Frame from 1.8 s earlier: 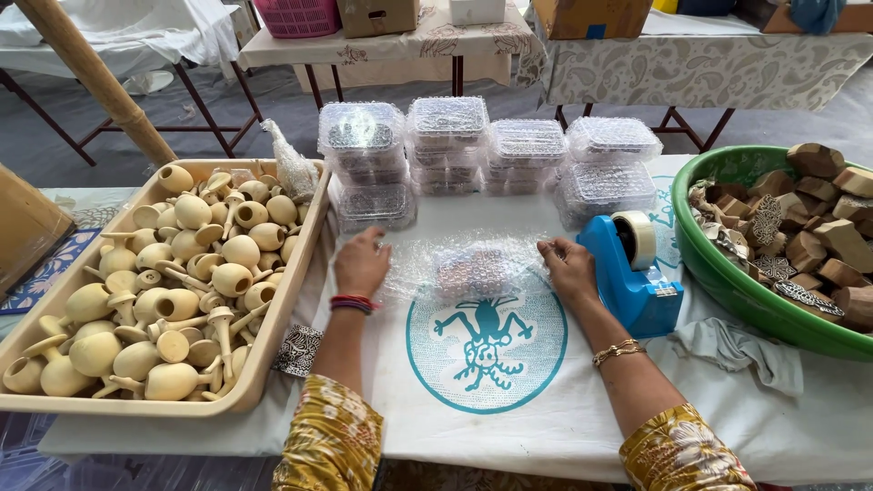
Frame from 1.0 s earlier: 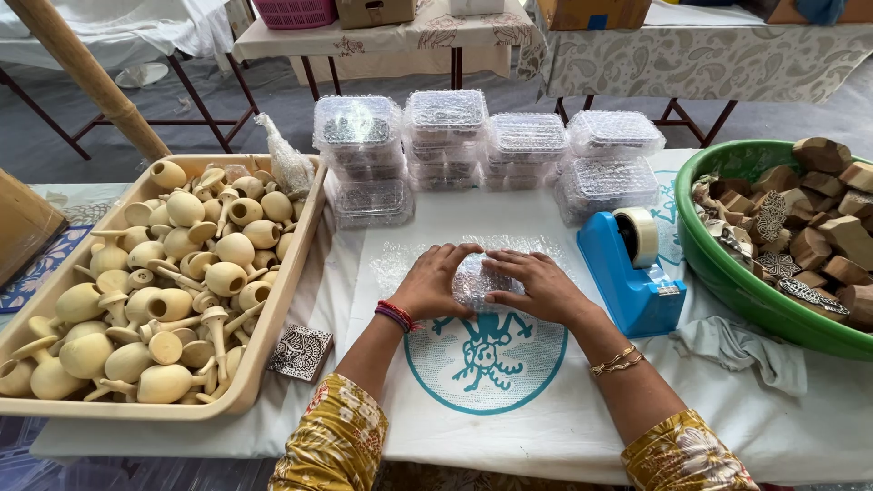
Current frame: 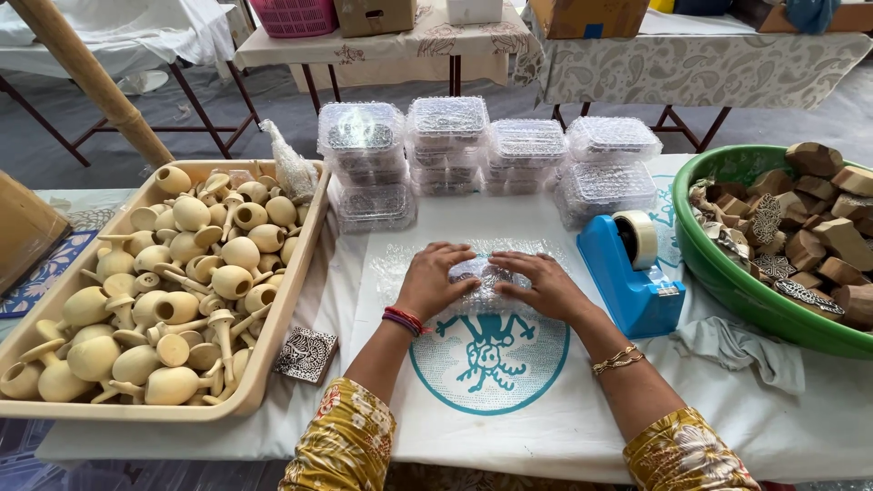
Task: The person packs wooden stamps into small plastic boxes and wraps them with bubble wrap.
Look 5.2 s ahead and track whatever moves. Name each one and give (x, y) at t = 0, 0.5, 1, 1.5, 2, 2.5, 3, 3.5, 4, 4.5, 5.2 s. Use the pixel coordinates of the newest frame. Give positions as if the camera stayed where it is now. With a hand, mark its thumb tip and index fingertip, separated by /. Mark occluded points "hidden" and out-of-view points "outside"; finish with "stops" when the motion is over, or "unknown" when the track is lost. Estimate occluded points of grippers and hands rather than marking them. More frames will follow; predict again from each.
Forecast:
left hand: (480, 284)/(473, 258) (490, 310)/(477, 260) (462, 265)/(465, 256) (462, 267)/(465, 237) (460, 267)/(454, 259) (436, 255)/(435, 255) (443, 267)/(442, 264) (464, 306)/(454, 267) (469, 317)/(466, 278) (467, 315)/(465, 273) (468, 310)/(463, 271)
right hand: (497, 287)/(492, 259) (505, 248)/(504, 247) (481, 255)/(478, 245) (483, 262)/(484, 261) (484, 272)/(477, 264) (486, 269)/(477, 260) (486, 269)/(483, 263) (486, 273)/(485, 270) (492, 275)/(489, 270) (582, 442)/(575, 456) (543, 424)/(565, 425)

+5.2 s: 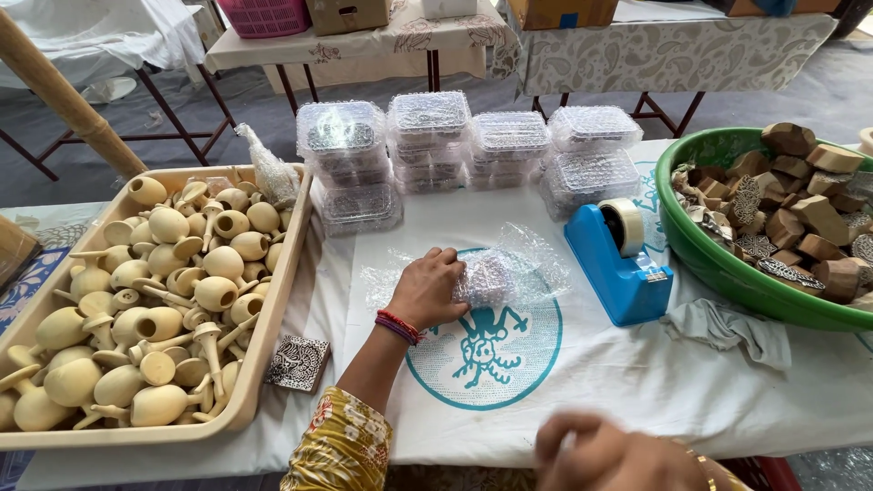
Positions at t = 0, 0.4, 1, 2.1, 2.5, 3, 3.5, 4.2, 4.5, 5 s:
strip of clear tape: hidden hidden (646, 257) (555, 268) (518, 273) (480, 235) (479, 229) (504, 237) (486, 230) (502, 239)
right hand: (549, 420)/(570, 420) (645, 243)/(654, 238) (650, 260)/(656, 261) (688, 303)/(705, 282) (521, 283)/(519, 267) (485, 253)/(473, 218) (491, 253)/(471, 211) (502, 253)/(507, 228) (479, 242)/(491, 222) (495, 255)/(508, 230)

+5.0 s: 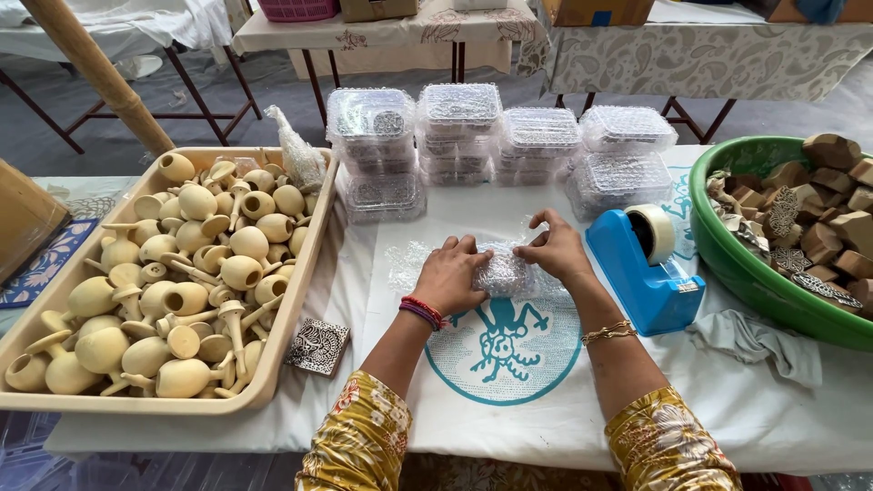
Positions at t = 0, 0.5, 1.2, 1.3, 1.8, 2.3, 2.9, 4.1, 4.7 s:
strip of clear tape: hidden hidden hidden hidden hidden (674, 267) (680, 254) (732, 303) (470, 243)
left hand: (484, 300)/(490, 255) (484, 300)/(491, 255) (486, 314)/(475, 251) (477, 315)/(474, 250) (476, 314)/(471, 248) (442, 248)/(449, 244) (468, 298)/(460, 257) stops
right hand: (516, 252)/(531, 227) (515, 256)/(537, 235) (552, 263)/(539, 260) (549, 259)/(540, 253) (657, 248)/(664, 244) (683, 273)/(688, 271) (695, 257)/(694, 255) (724, 305)/(745, 294) (474, 247)/(476, 238)

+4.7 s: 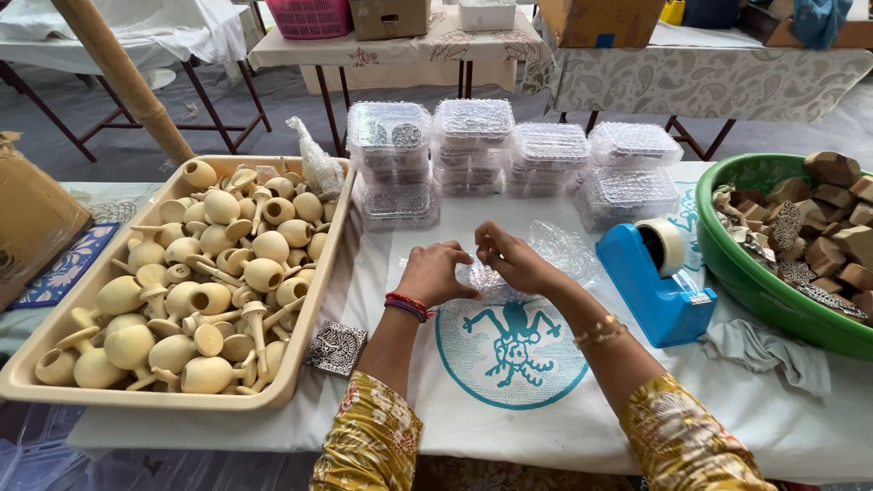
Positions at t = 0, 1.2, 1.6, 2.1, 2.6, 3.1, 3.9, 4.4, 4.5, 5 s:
small plastic box in bubble wrap: (496, 273) (502, 277) (504, 276) (511, 271) (504, 209) (506, 219) (497, 226) (512, 221) (509, 225) (492, 251)
strip of clear tape: (479, 250) (492, 245) (507, 245) hidden hidden hidden hidden hidden hidden hidden
left hand: (481, 302)/(470, 264) (483, 303)/(472, 265) (484, 302)/(473, 264) (492, 311)/(486, 245) (509, 253)/(475, 225) (497, 239)/(461, 211) (477, 236)/(455, 193) (441, 213)/(417, 176) (458, 225)/(445, 182) (475, 241)/(485, 238)
right hand: (483, 254)/(485, 246) (487, 264)/(505, 234) (499, 257)/(515, 240) (537, 258)/(547, 259) (517, 245)/(515, 237) (514, 253)/(519, 227) (503, 262)/(507, 233) (512, 255)/(516, 229) (511, 260)/(509, 235) (498, 278)/(494, 250)

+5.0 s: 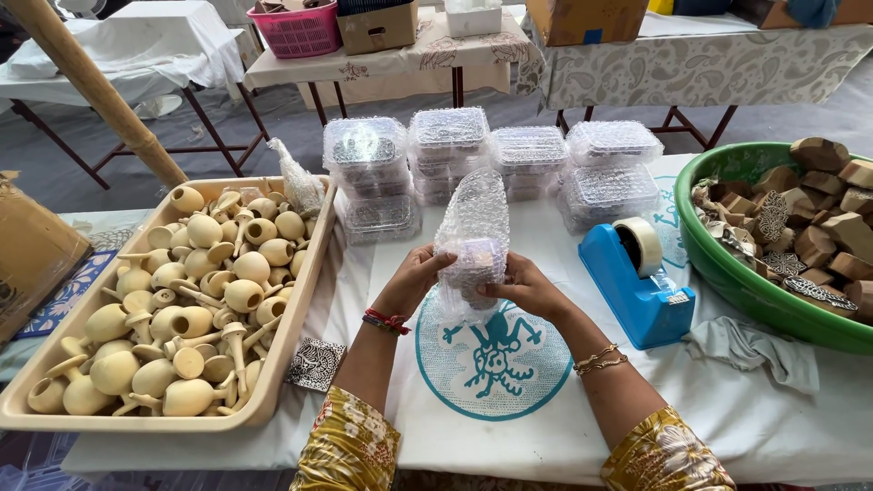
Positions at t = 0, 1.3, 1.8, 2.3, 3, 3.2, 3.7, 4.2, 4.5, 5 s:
left hand: (452, 254)/(465, 249) (460, 249)/(464, 236) (458, 257)/(467, 235) (461, 264)/(473, 241) (470, 265)/(453, 267) (467, 264)/(445, 226) (471, 274)/(461, 231) (475, 280)/(470, 254) (476, 278)/(470, 250) (471, 257)/(481, 241)
right hand: (479, 290)/(476, 260) (487, 256)/(501, 237) (498, 253)/(489, 231) (492, 265)/(484, 245) (496, 260)/(488, 262) (500, 262)/(488, 262) (500, 252)/(497, 219) (484, 275)/(483, 235) (500, 281)/(504, 228) (668, 268)/(678, 272)

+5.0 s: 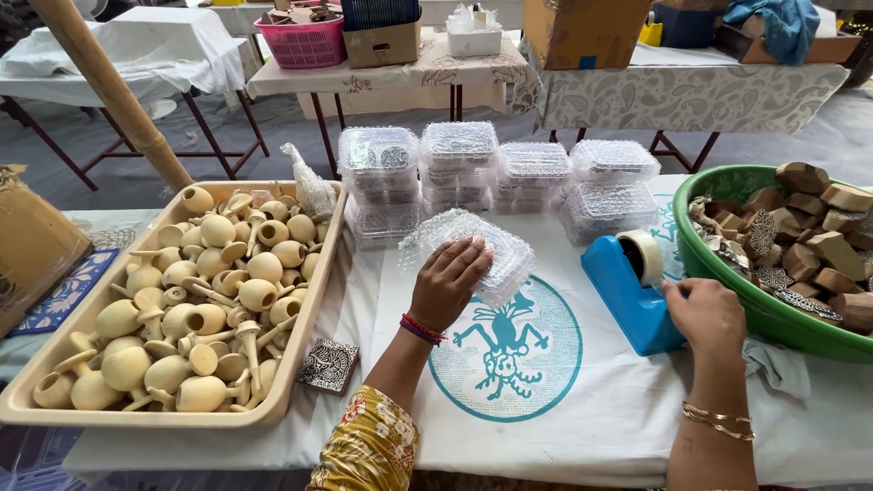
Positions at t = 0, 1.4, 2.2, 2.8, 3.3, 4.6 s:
small plastic box in bubble wrap: (477, 256) (497, 289) (496, 285) (500, 281) (510, 280) (496, 263)
left hand: (481, 267)/(492, 251) (478, 280)/(489, 258) (494, 295)/(499, 261) (498, 306)/(498, 279) (504, 303)/(506, 281) (500, 283)/(493, 258)
right hand: (667, 282)/(676, 286) (508, 296)/(507, 270) (507, 298)/(507, 270) (513, 311)/(519, 268) (678, 286)/(686, 285) (697, 320)/(699, 320)

